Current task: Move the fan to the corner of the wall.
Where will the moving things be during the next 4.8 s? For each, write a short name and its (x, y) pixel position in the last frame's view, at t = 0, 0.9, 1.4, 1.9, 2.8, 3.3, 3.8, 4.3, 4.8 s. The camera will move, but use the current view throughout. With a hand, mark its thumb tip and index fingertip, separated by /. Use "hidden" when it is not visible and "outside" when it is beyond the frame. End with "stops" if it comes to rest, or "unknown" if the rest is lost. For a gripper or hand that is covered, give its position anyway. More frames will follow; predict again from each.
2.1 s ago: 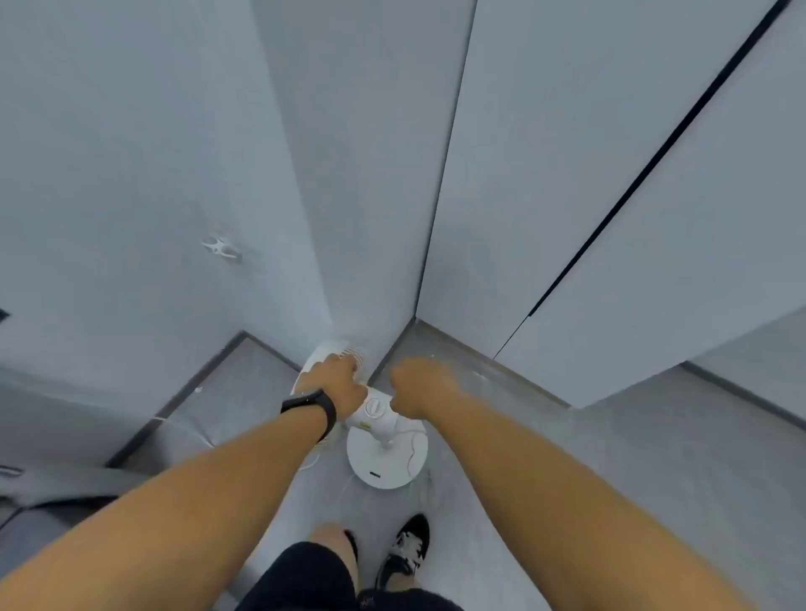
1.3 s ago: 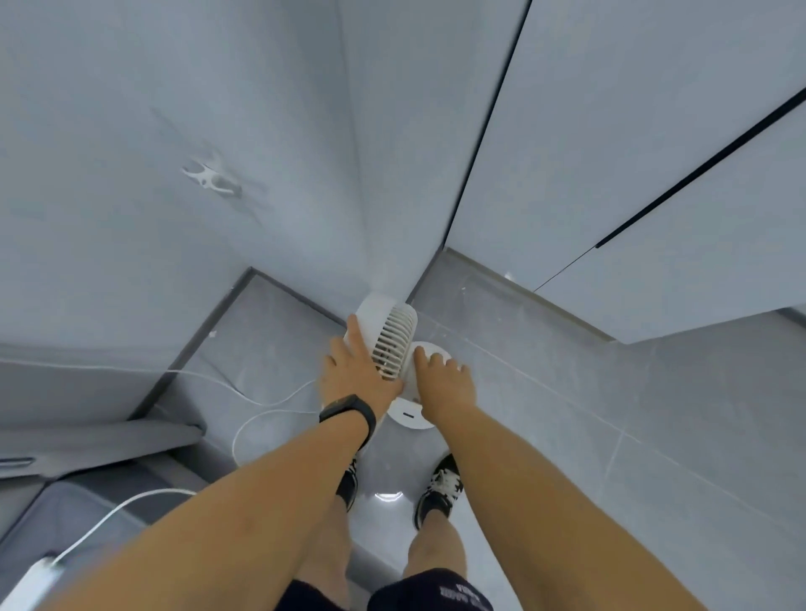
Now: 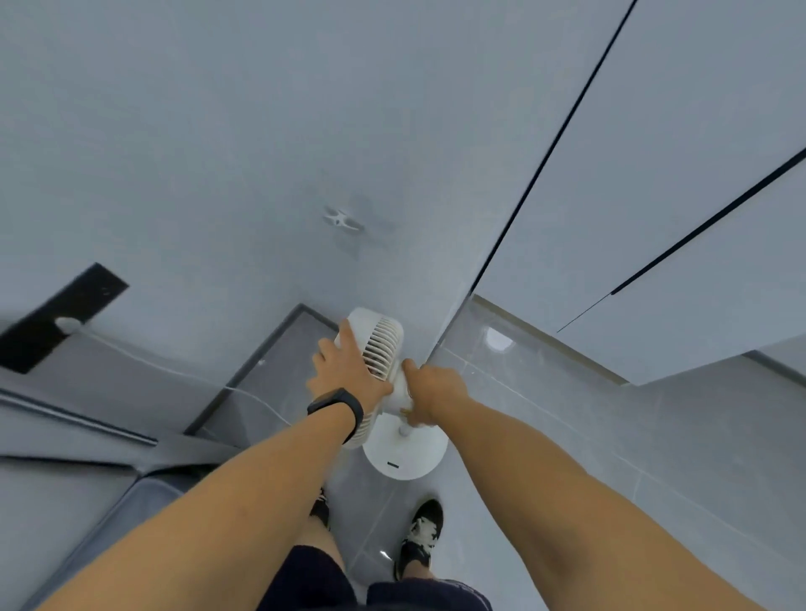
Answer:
white pedestal fan: (393, 396) (306, 321) (272, 287) (253, 269) (256, 284) (261, 284) (239, 273) stops
fan power cord: (582, 423) (582, 423) (582, 423) (582, 423) (582, 423) (582, 423) (582, 423) (582, 423) (332, 369)
left hand: (394, 387)/(346, 324) (286, 292)/(243, 234) (245, 260)/(204, 213) (225, 233)/(188, 190) (230, 259)/(186, 215) (233, 259)/(208, 211) (255, 278)/(256, 260) (298, 304)/(298, 294) (311, 325)/(307, 321)
right hand: (410, 417)/(411, 366) (308, 331)/(316, 290) (269, 299)/(276, 259) (248, 274)/(257, 238) (257, 296)/(259, 257) (265, 286)/(268, 252) (290, 282)/(299, 263) (322, 290)/(322, 293) (324, 326)/(327, 327)

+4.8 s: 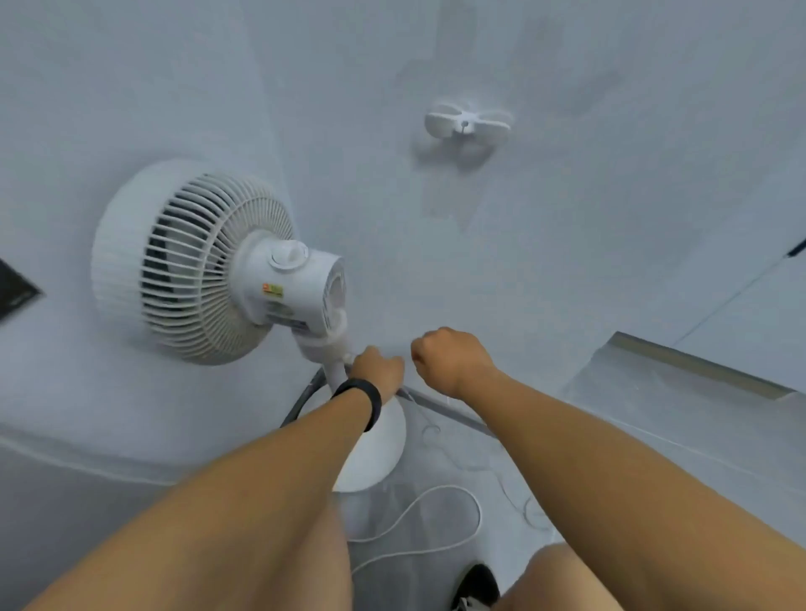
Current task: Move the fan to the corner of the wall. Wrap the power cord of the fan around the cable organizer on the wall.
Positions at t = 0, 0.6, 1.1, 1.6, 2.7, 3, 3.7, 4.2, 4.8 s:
fan power cord: (435, 435) (441, 342) (455, 197) (441, 117) (484, 92) (495, 96) (474, 135) (468, 133) (446, 134)
left hand: (394, 361)/(379, 358) (403, 299)/(414, 303) (421, 194)/(416, 177) (411, 150)/(407, 121) (449, 132)/(434, 109) (450, 134)/(435, 111) (451, 149)/(423, 122) (459, 148)/(468, 156) (444, 145)/(438, 174)
right hand: (424, 354)/(426, 358) (453, 314)/(458, 299) (433, 192)/(435, 213) (443, 124)/(453, 124) (509, 99)/(510, 103) (520, 118)/(518, 120) (468, 165)/(464, 166) (472, 170)/(458, 160) (488, 170)/(464, 144)

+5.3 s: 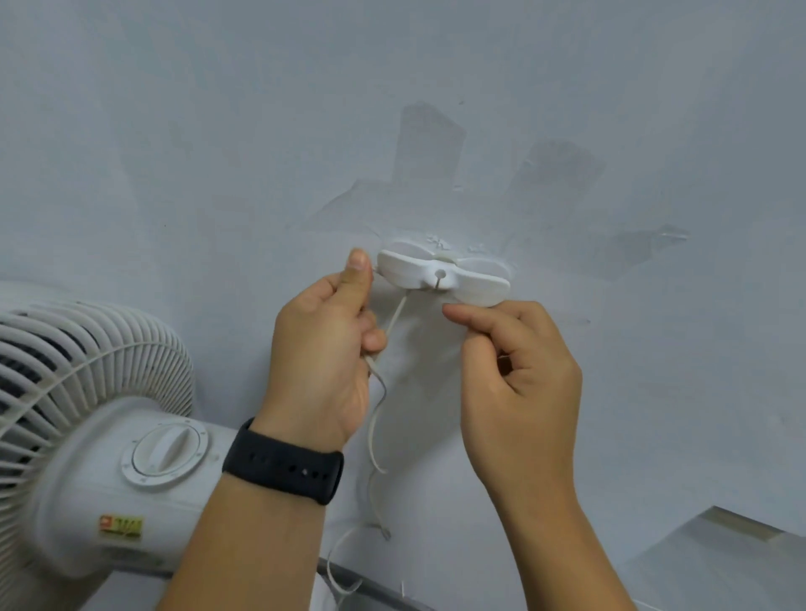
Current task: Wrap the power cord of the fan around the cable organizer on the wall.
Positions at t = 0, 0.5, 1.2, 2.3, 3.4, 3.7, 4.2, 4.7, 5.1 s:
fan power cord: (375, 368) (379, 349) (385, 455) (458, 320) (427, 314) (398, 318) (357, 370) (376, 352) (406, 326)
left hand: (360, 255)/(376, 287) (369, 231)/(365, 262) (447, 236)/(448, 299) (408, 266)/(427, 246) (409, 322)/(417, 310) (400, 313)/(398, 323) (362, 287)/(371, 298) (365, 245)/(385, 248) (430, 243)/(444, 266)
right hand: (476, 337)/(443, 308) (475, 342)/(446, 312) (446, 310)/(436, 295) (462, 332)/(453, 331) (444, 350)/(418, 329) (459, 339)/(441, 307) (463, 338)/(445, 308) (460, 345)/(449, 309) (453, 323)/(441, 299)

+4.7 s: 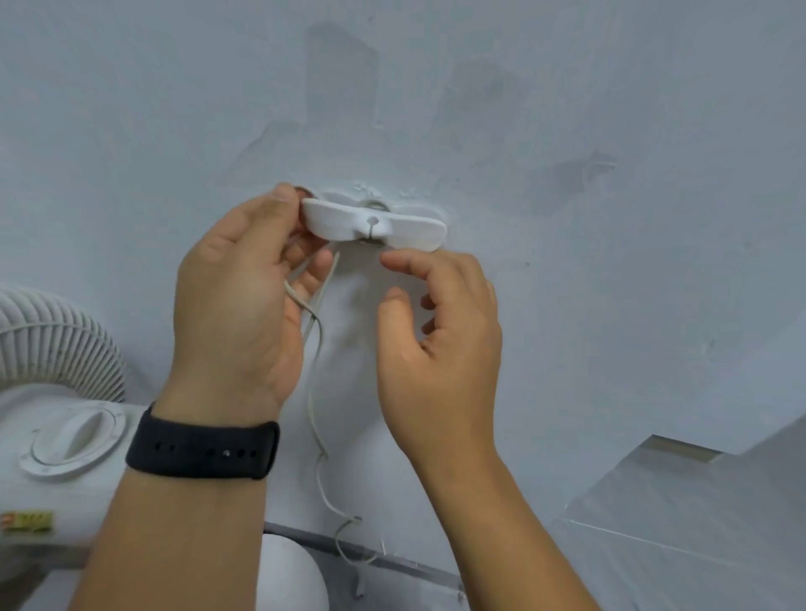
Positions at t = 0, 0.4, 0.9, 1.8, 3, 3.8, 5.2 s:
fan power cord: (310, 312) (331, 277) (442, 217) (365, 268) (326, 358) (312, 337) (405, 235)
left hand: (285, 195)/(307, 197) (349, 184)/(365, 209) (344, 189)/(399, 184) (371, 221)/(312, 197) (314, 247)/(304, 264) (299, 202)/(299, 218) (377, 182)/(371, 198)
right hand: (397, 297)/(383, 259) (386, 273)/(372, 249) (429, 242)/(422, 242) (371, 290)/(359, 287) (409, 297)/(366, 246) (421, 300)/(394, 262) (408, 258)/(395, 265)

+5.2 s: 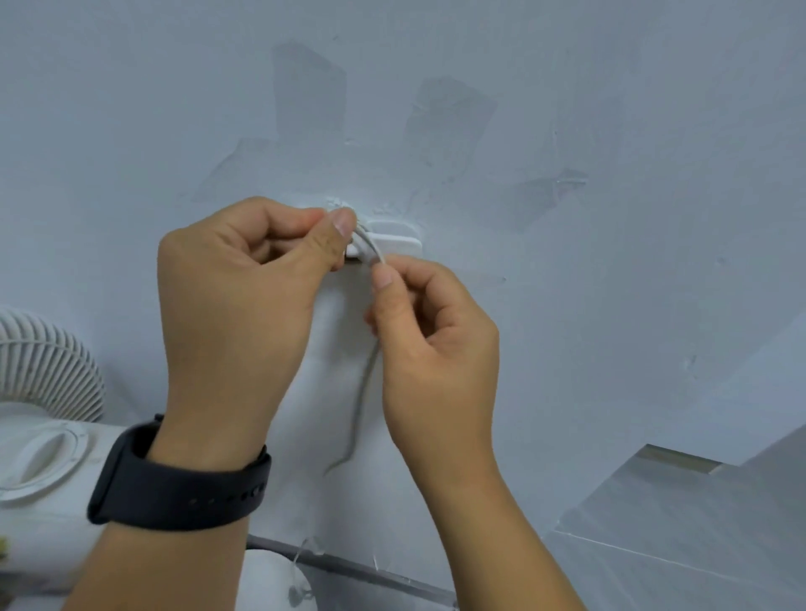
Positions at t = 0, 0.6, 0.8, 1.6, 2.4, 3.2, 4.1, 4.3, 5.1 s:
fan power cord: (375, 252) (404, 229) (397, 228) (337, 292) (312, 280) (300, 276) (343, 222) (353, 235) (414, 232)
left hand: (344, 200)/(339, 215) (332, 222)/(330, 216) (331, 232)/(327, 208) (320, 223)/(303, 272) (288, 266)/(270, 309) (250, 177)/(271, 226) (360, 225)/(371, 179) (376, 231)/(390, 195) (358, 216)/(375, 198)
right hand: (381, 275)/(367, 281) (449, 243)/(450, 253) (440, 251)/(436, 258) (354, 295)/(330, 282) (363, 300)/(338, 276) (365, 307)/(344, 271) (401, 271)/(407, 272) (386, 258)/(400, 270) (449, 256)/(441, 265)

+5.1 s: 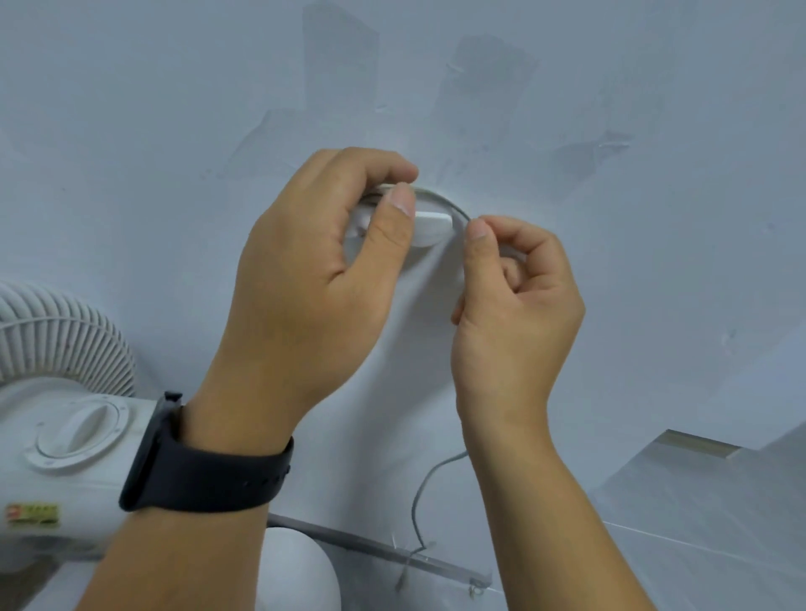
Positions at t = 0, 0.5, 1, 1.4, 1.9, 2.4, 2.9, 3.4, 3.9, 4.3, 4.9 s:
fan power cord: (447, 204) (387, 208) (350, 263) (348, 251) (331, 247) (303, 270) (335, 244) (334, 192) (342, 375) (358, 355) (438, 207)
left hand: (393, 186)/(408, 168) (363, 223)/(380, 190) (318, 246)/(339, 261) (352, 266)/(345, 246) (319, 230)/(307, 259) (268, 190)/(297, 220) (312, 127)/(326, 170) (385, 142)/(352, 204) (377, 165)/(392, 203) (371, 177)/(399, 236) (377, 180)/(390, 249)
right hand: (481, 230)/(473, 239) (391, 285)/(384, 284) (378, 286)/(362, 253) (372, 291)/(368, 243) (421, 281)/(386, 264) (419, 283)/(390, 254) (435, 285)/(411, 250) (439, 278)/(406, 236) (411, 247)/(384, 258) (374, 259)/(365, 235) (462, 230)/(458, 238)

